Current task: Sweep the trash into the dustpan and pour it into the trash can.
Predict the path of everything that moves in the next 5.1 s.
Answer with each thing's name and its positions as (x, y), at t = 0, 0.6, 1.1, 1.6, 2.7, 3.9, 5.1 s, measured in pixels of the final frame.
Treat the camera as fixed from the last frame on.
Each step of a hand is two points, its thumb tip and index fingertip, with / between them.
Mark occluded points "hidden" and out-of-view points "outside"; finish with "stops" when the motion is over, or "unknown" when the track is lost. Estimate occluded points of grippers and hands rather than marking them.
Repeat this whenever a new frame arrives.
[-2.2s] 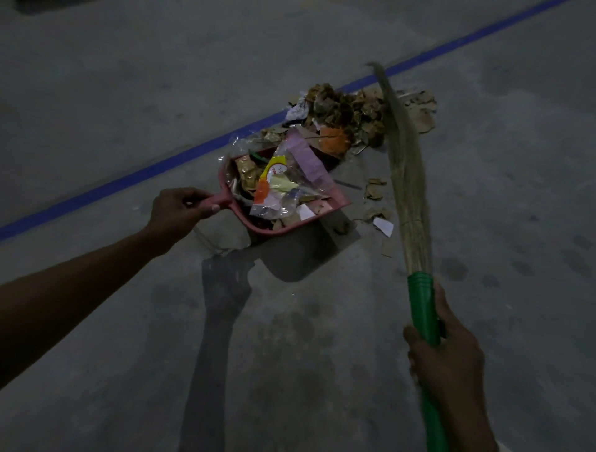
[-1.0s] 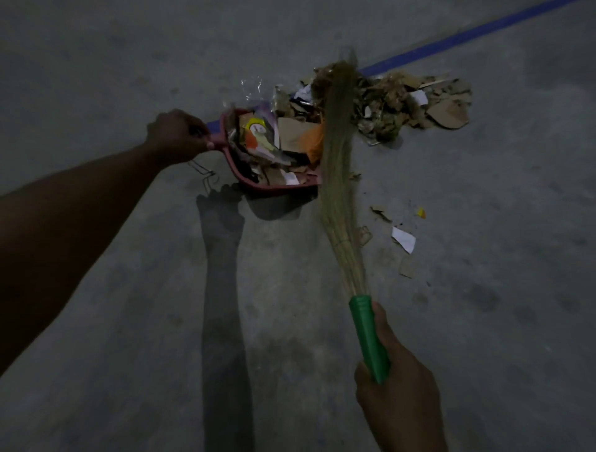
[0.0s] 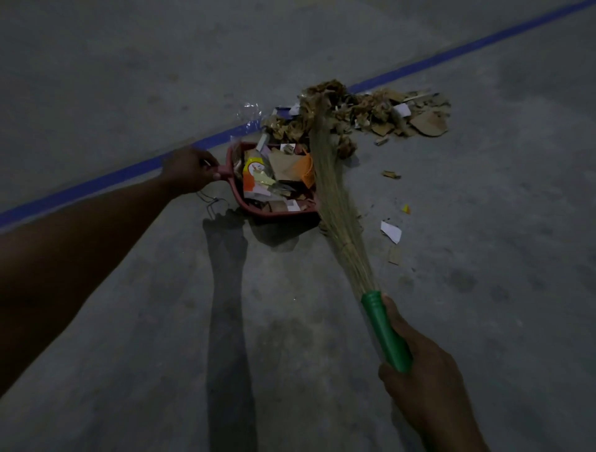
pink plastic dustpan: (275, 180) (270, 181) (280, 180) (267, 174) hidden hidden (164, 162)
grass broom with green handle: (359, 270) (357, 277) (352, 284) (401, 249) hidden hidden (321, 197)
bunch of colorful wrappers and paper scraps: (276, 172) (269, 177) (270, 179) (263, 165) hidden hidden (167, 154)
left hand: (220, 175)/(215, 163) (217, 174)/(210, 168) (224, 178)/(217, 173) (202, 178)/(193, 173) unknown
right hand: (382, 372)/(387, 295) (389, 376)/(387, 290) (382, 387)/(387, 295) (414, 358)/(430, 275) unknown

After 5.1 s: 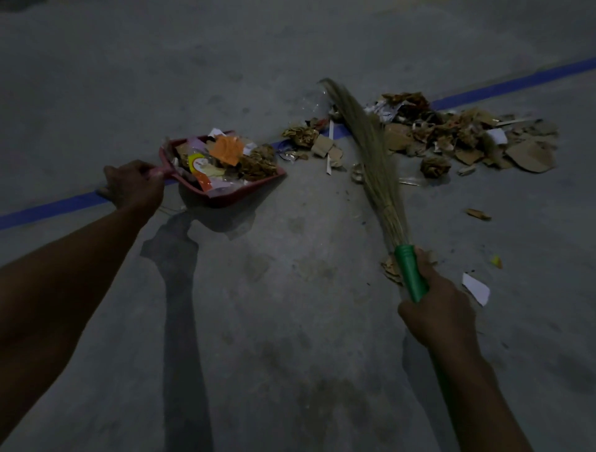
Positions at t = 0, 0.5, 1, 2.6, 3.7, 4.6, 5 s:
pink plastic dustpan: (220, 170) (259, 156) (265, 171) (241, 170) (230, 215) (198, 221) (195, 216)
grass broom with green handle: (399, 238) (352, 260) (428, 258) hidden (365, 349) (316, 328) (345, 339)
bunch of colorful wrappers and paper scraps: (223, 161) (263, 149) (271, 163) (240, 159) (228, 210) (194, 213) (194, 208)
left hand: (156, 171)/(151, 169) (202, 157)/(202, 147) (203, 167)/(200, 158) (169, 179)/(162, 176) (163, 226)/(158, 218) (121, 237)/(115, 231) (116, 237)/(110, 231)
right hand: (403, 308)/(420, 249) (371, 356)/(377, 281) (415, 342)/(425, 268) unknown

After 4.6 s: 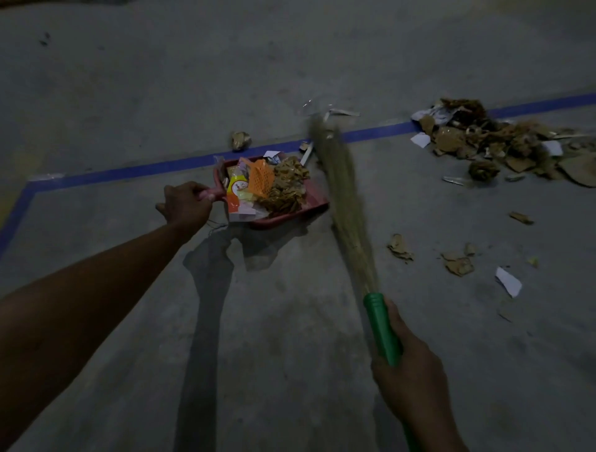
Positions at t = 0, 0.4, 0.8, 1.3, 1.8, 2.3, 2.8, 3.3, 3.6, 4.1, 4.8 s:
pink plastic dustpan: (267, 191) (268, 185) (272, 184) (357, 172) (517, 42) hidden hidden hidden hidden hidden hidden
grass broom with green handle: (367, 277) (393, 283) (400, 279) (446, 266) outside hidden hidden hidden hidden hidden hidden
bunch of colorful wrappers and paper scraps: (265, 184) (268, 178) (271, 179) (357, 170) (517, 32) hidden hidden hidden hidden hidden hidden
left hand: (210, 194)/(205, 190) (210, 192)/(204, 188) (213, 195)/(207, 185) (299, 174)/(295, 161) (437, 45)/(436, 28) unknown
right hand: (371, 362)/(393, 294) (394, 379)/(423, 308) (395, 376)/(431, 303) (433, 371)/(472, 299) outside unknown

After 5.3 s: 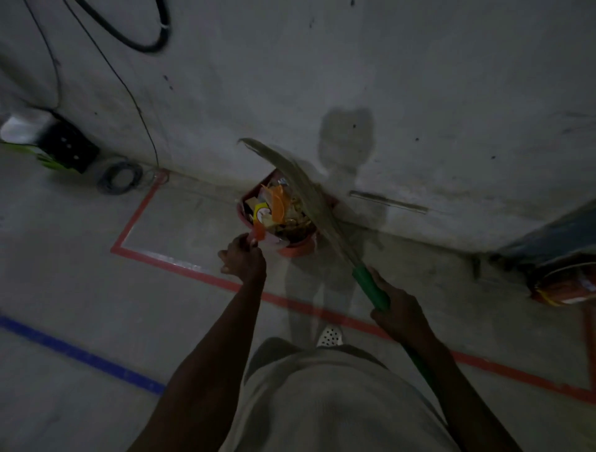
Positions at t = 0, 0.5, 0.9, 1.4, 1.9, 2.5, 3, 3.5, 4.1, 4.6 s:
pink plastic dustpan: (281, 209) (268, 200) (274, 205) (282, 210) (274, 201) (301, 187) (376, 180) (452, 239) outside outside
grass broom with green handle: (352, 258) (325, 235) (317, 231) (314, 225) (313, 215) (343, 214) (408, 228) (470, 304) outside outside
left hand: (251, 244)/(245, 235) (242, 227)/(236, 221) (251, 221)/(249, 217) (268, 197)/(265, 197) (258, 196)/(253, 195) (294, 194)/(291, 187) (358, 187)/(350, 178) (434, 235)/(425, 228) outside outside
right hand: (375, 315)/(371, 264) (341, 272)/(338, 234) (327, 261)/(329, 233) (312, 247)/(324, 228) (312, 243)/(325, 220) (349, 253)/(360, 222) (393, 275)/(420, 239) (441, 353)/(484, 328) outside outside

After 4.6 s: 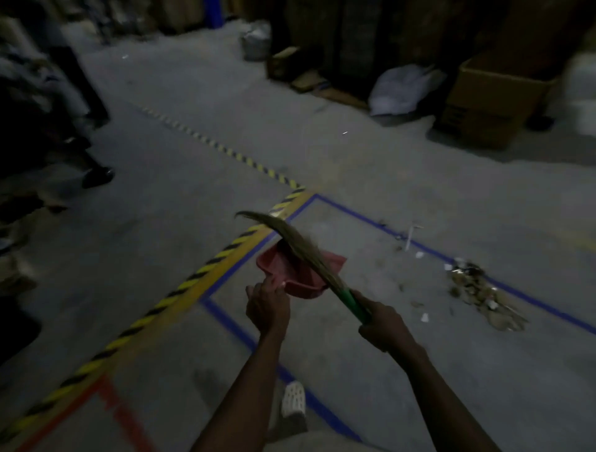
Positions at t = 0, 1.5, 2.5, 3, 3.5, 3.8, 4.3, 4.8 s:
pink plastic dustpan: (298, 269) (438, 223) (462, 263) (436, 264) (440, 264) (449, 267) (454, 270) (453, 269)
grass broom with green handle: (336, 284) (484, 246) (507, 299) (487, 329) (482, 323) (475, 314) (470, 304) (472, 301)
pile of brown cardboard scraps: (484, 294) (484, 294) (484, 294) (484, 294) (479, 288) (474, 284) (462, 273) (462, 273)
left hand: (281, 290)/(275, 281) (410, 221)/(406, 217) (440, 260)/(436, 258) (413, 258)/(414, 254) (421, 251)/(425, 248) (427, 256)/(434, 252) (434, 260)/(438, 257) (434, 261)/(438, 256)
right hand: (366, 329)/(353, 286) (475, 281)/(495, 255) (486, 308)/(509, 307) (461, 333)/(485, 336) (459, 328)/(480, 332) (455, 324)/(475, 322) (456, 320)/(474, 312) (458, 312)/(475, 307)

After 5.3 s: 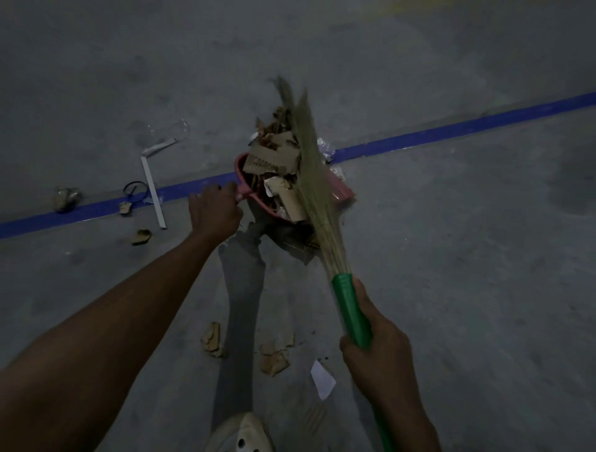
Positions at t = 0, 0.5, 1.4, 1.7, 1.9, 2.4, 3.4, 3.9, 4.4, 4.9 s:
pink plastic dustpan: (287, 185) (290, 172) (347, 27) hidden hidden hidden hidden hidden hidden hidden
grass broom with green handle: (336, 259) (337, 247) (440, 83) hidden hidden hidden hidden hidden hidden hidden
pile of brown cardboard scraps: (282, 168) (280, 163) (320, 70) outside hidden hidden hidden hidden hidden hidden
left hand: (235, 202)/(232, 195) (236, 194)/(233, 182) (294, 69)/(280, 60) unknown
right hand: (350, 343)/(362, 273) (345, 327)/(361, 257) (464, 203)/(484, 95) unknown

